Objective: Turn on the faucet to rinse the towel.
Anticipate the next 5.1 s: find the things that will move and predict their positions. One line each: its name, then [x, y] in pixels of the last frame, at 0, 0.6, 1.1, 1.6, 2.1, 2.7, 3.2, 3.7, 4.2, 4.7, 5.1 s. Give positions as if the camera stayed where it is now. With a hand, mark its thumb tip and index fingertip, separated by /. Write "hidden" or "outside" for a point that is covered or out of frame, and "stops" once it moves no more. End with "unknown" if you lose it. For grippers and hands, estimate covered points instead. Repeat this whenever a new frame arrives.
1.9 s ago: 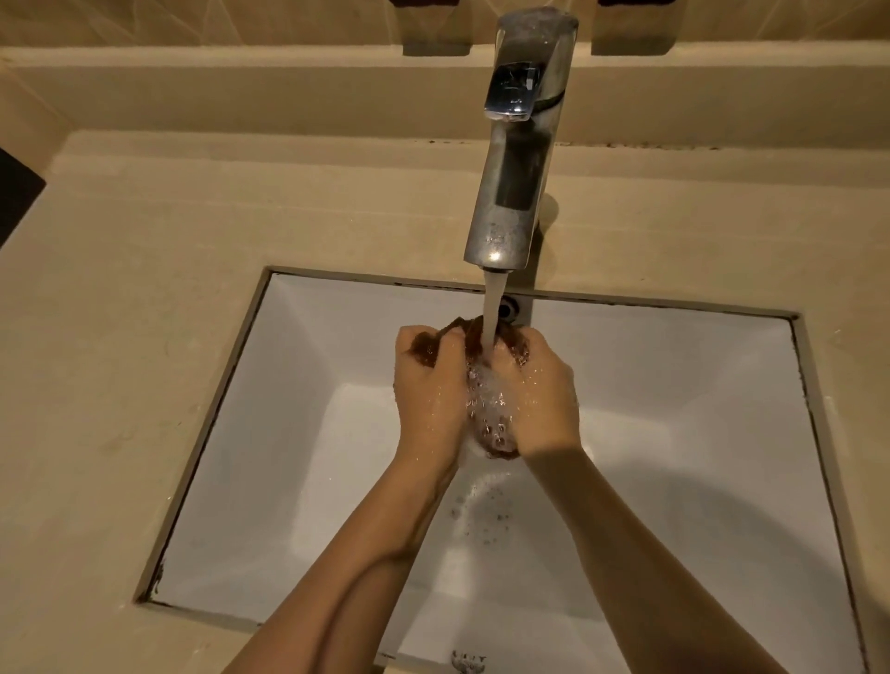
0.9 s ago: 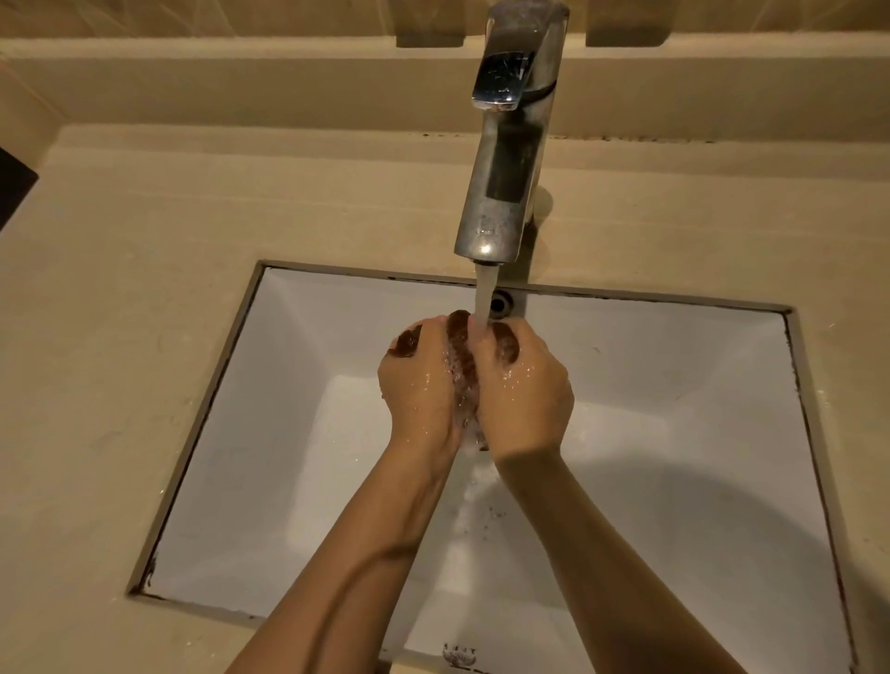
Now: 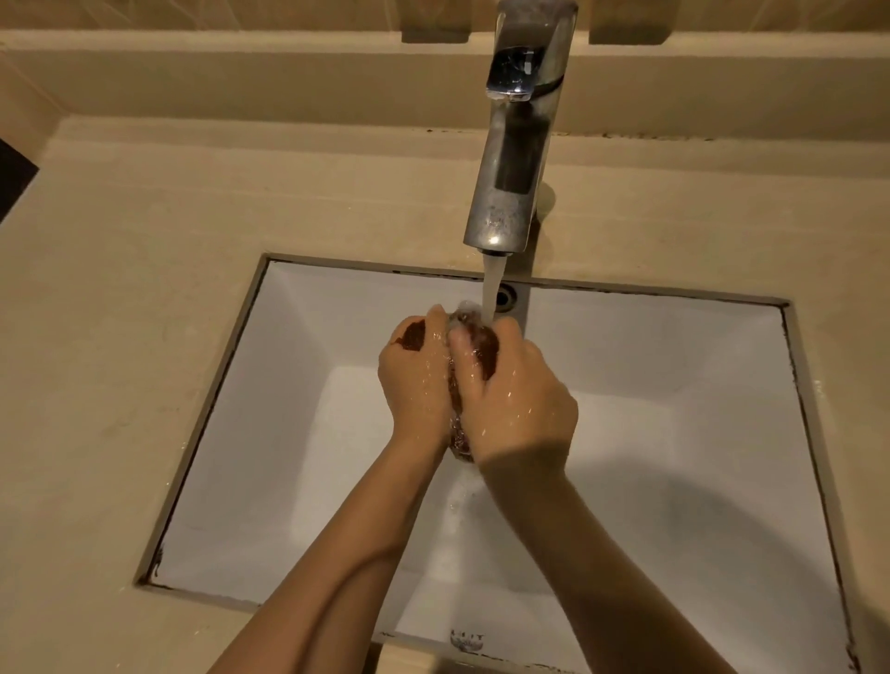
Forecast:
brown towel: [467, 370] [462, 388] [480, 400] [478, 389] [470, 377] [484, 388] [489, 382] [477, 369] [463, 362] [457, 358] [464, 362]
left hand: [435, 303]/[457, 336] [456, 325]/[478, 350] [460, 333]/[486, 348] [467, 333]/[488, 338] [453, 315]/[479, 323] [450, 319]/[456, 346] [464, 309]/[470, 306] [465, 310]/[488, 333] [444, 297]/[463, 319] [441, 310]/[457, 328] [452, 303]/[472, 328]
right hand: [456, 333]/[482, 321] [469, 328]/[479, 332] [494, 322]/[484, 337] [500, 305]/[490, 328] [458, 355]/[476, 308] [500, 311]/[483, 352] [514, 286]/[483, 316] [500, 315]/[496, 323] [449, 360]/[468, 336] [442, 356]/[458, 336] [462, 345]/[474, 329]

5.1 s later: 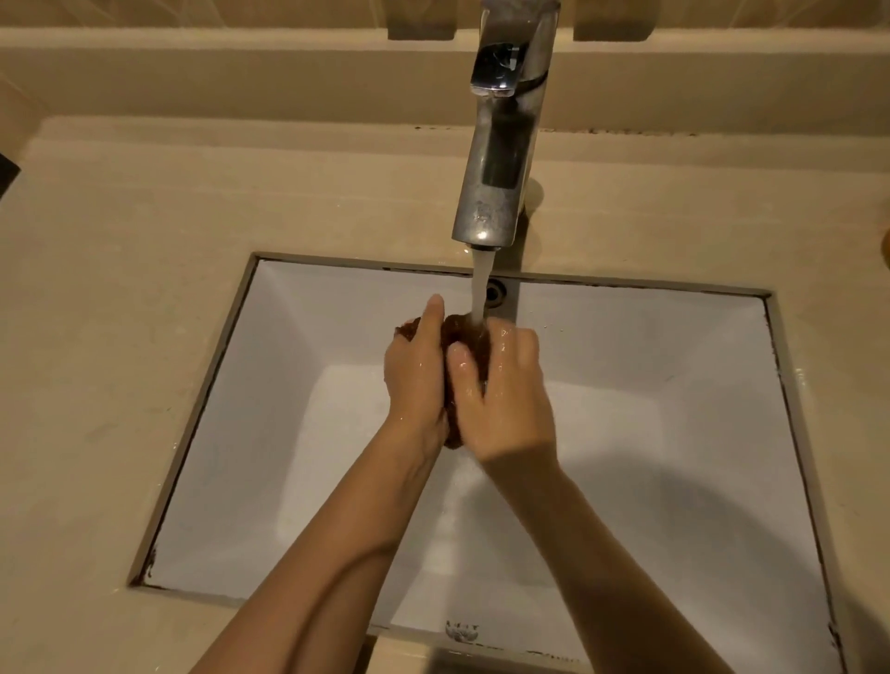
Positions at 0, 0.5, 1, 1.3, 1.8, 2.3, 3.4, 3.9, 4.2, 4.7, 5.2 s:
brown towel: [455, 357] [459, 375] [469, 365] [473, 376] [485, 362] [487, 374] [479, 395] [456, 392] [456, 390] [484, 378] [450, 395]
left hand: [442, 299]/[463, 323] [443, 307]/[472, 324] [439, 306]/[456, 327] [446, 282]/[461, 335] [453, 307]/[456, 309] [473, 319]/[479, 311] [456, 307]/[485, 331] [463, 309]/[484, 327] [444, 292]/[482, 332] [485, 296]/[494, 313] [449, 282]/[475, 332]
right hand: [453, 340]/[464, 324] [476, 336]/[490, 296] [483, 307]/[465, 326] [493, 305]/[474, 335] [507, 297]/[491, 311] [500, 303]/[500, 292] [499, 306]/[487, 316] [450, 314]/[462, 320] [469, 332]/[461, 350] [530, 310]/[487, 303] [440, 306]/[436, 338]

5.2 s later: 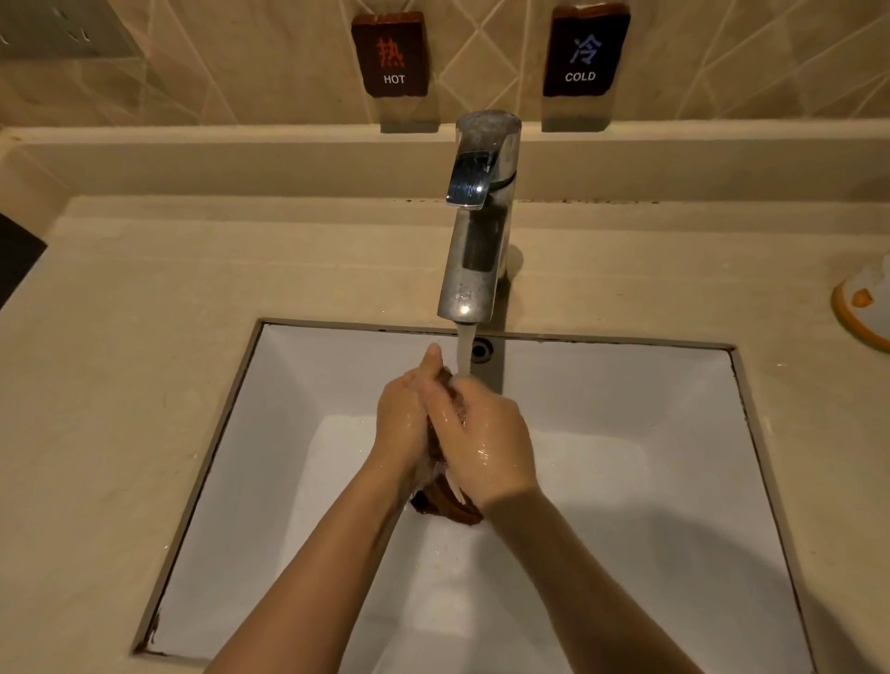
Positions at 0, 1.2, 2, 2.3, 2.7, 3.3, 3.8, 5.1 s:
brown towel: [442, 452] [453, 422] [444, 456] [450, 447] [437, 433] [458, 434] [454, 430] [488, 426]
left hand: [439, 345]/[464, 389] [424, 351]/[471, 365] [477, 459]/[490, 433] [456, 447]/[480, 470] [401, 346]/[462, 376] [440, 365]/[474, 385] [408, 343]/[459, 386] [438, 378]/[491, 410]
right hand: [430, 370]/[428, 397] [475, 323]/[450, 323] [437, 382]/[443, 382] [473, 339]/[465, 334] [444, 396]/[436, 372] [479, 355]/[458, 363] [435, 365]/[441, 365] [516, 352]/[488, 356]

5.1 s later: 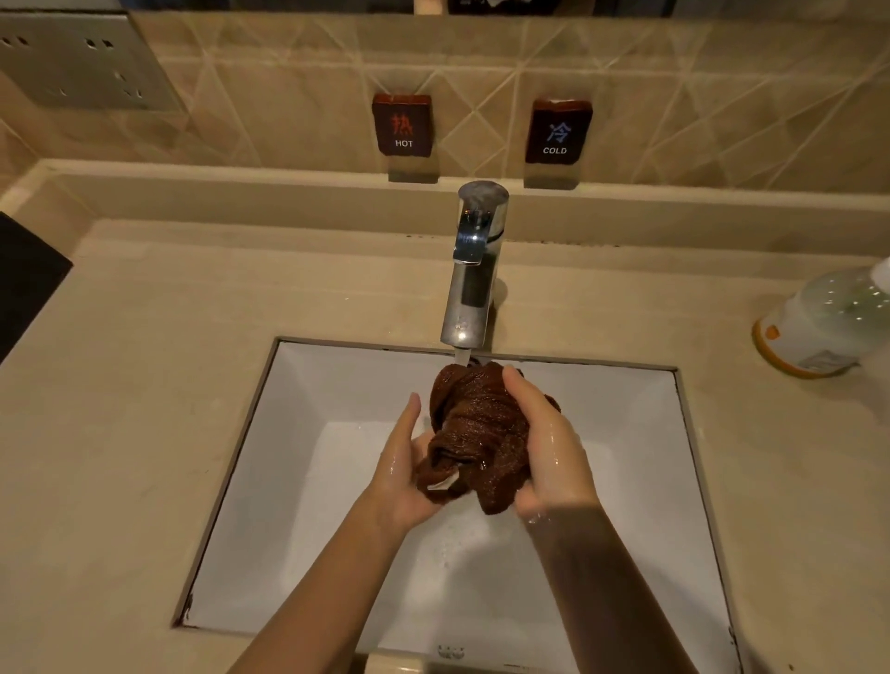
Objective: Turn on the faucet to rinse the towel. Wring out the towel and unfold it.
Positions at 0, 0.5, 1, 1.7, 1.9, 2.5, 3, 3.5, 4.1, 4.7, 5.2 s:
brown towel: [478, 432] [445, 441] [451, 424] [454, 421] [465, 405] [461, 416] [463, 427] [434, 451] [458, 443] [426, 442] [386, 435]
left hand: [436, 392]/[479, 420] [441, 373]/[460, 395] [410, 352]/[463, 375] [432, 352]/[454, 381] [444, 377]/[445, 357] [446, 360]/[463, 375] [451, 377]/[464, 393] [443, 364]/[457, 388] [455, 383]/[470, 397] [405, 327]/[418, 357] [342, 263]/[360, 312]
right hand: [503, 372]/[480, 375] [469, 391]/[463, 407] [431, 395]/[445, 373] [468, 363]/[457, 383] [500, 345]/[482, 357] [489, 359]/[479, 377] [498, 357]/[487, 374] [455, 377]/[450, 388] [493, 360]/[473, 379] [489, 391]/[479, 382] [462, 226]/[449, 267]

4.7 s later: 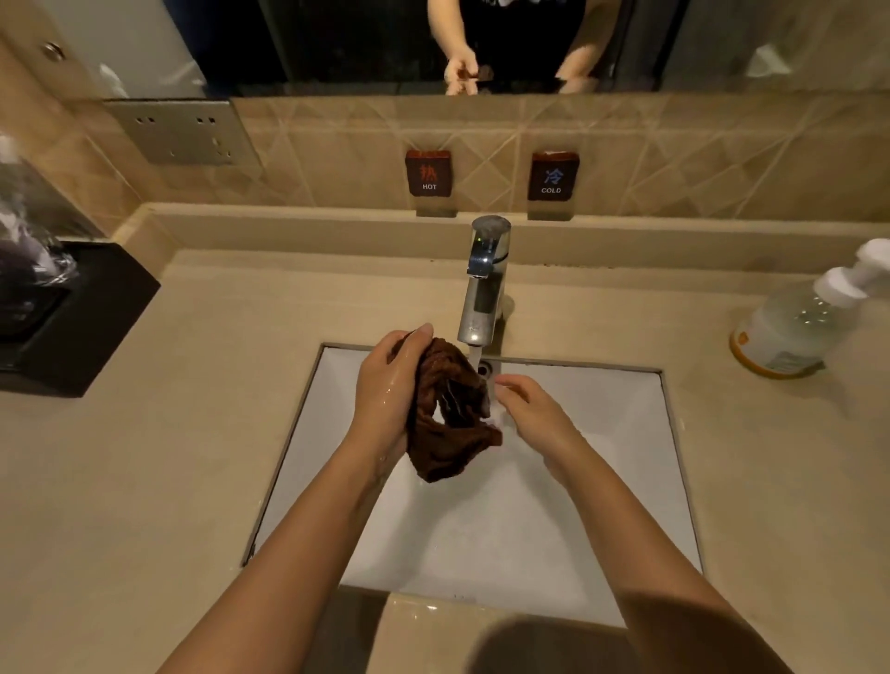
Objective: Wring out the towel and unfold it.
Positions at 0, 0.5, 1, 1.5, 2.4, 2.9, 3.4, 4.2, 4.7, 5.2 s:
brown towel: [445, 411] [418, 390] [398, 374] [360, 376] [388, 403] [499, 357] [598, 205] [552, 226] [517, 350] [538, 329]
left hand: [430, 324]/[440, 347] [391, 272]/[402, 304] [385, 247]/[394, 275] [374, 242]/[384, 272] [358, 221]/[360, 270] [398, 242]/[452, 248] [509, 239]/[529, 216] [585, 274]/[543, 167] [632, 256]/[615, 215] [508, 312]/[525, 272]
right hand: [496, 382]/[489, 377] [473, 250]/[464, 279] [475, 252]/[460, 282] [462, 279]/[440, 313] [424, 465]/[431, 380] [570, 205]/[583, 163] outside outside [556, 337]/[570, 227] [535, 202]/[535, 153]

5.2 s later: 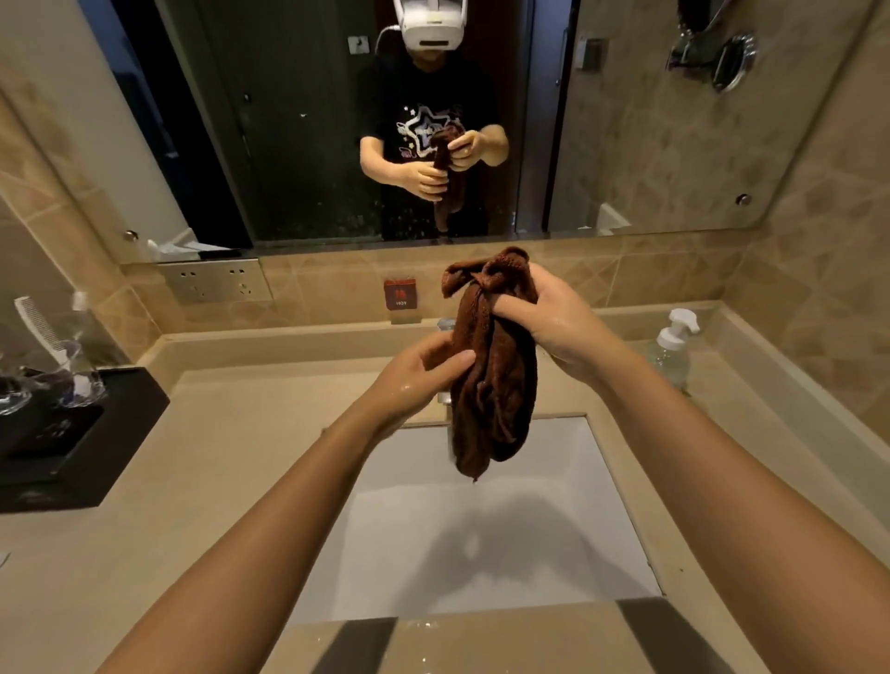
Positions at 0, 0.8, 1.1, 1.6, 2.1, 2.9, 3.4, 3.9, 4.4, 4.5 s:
brown towel: [492, 361] [473, 380] [492, 442] [465, 504] [458, 494] [474, 504] [469, 499] [442, 491] [467, 483] [472, 484]
left hand: [476, 354]/[480, 336] [468, 341]/[515, 358] [528, 424]/[541, 431] [506, 491]/[492, 491] [489, 460]/[492, 478] [515, 484]/[499, 497] [506, 453]/[491, 480] unknown
right hand: [481, 298]/[477, 278] [467, 305]/[463, 306] [500, 344]/[492, 341] [482, 415]/[486, 438] [495, 413]/[484, 397] [479, 419]/[496, 456] [483, 428]/[497, 452] [469, 417]/[451, 407] [481, 379]/[490, 427] [485, 387]/[492, 426]

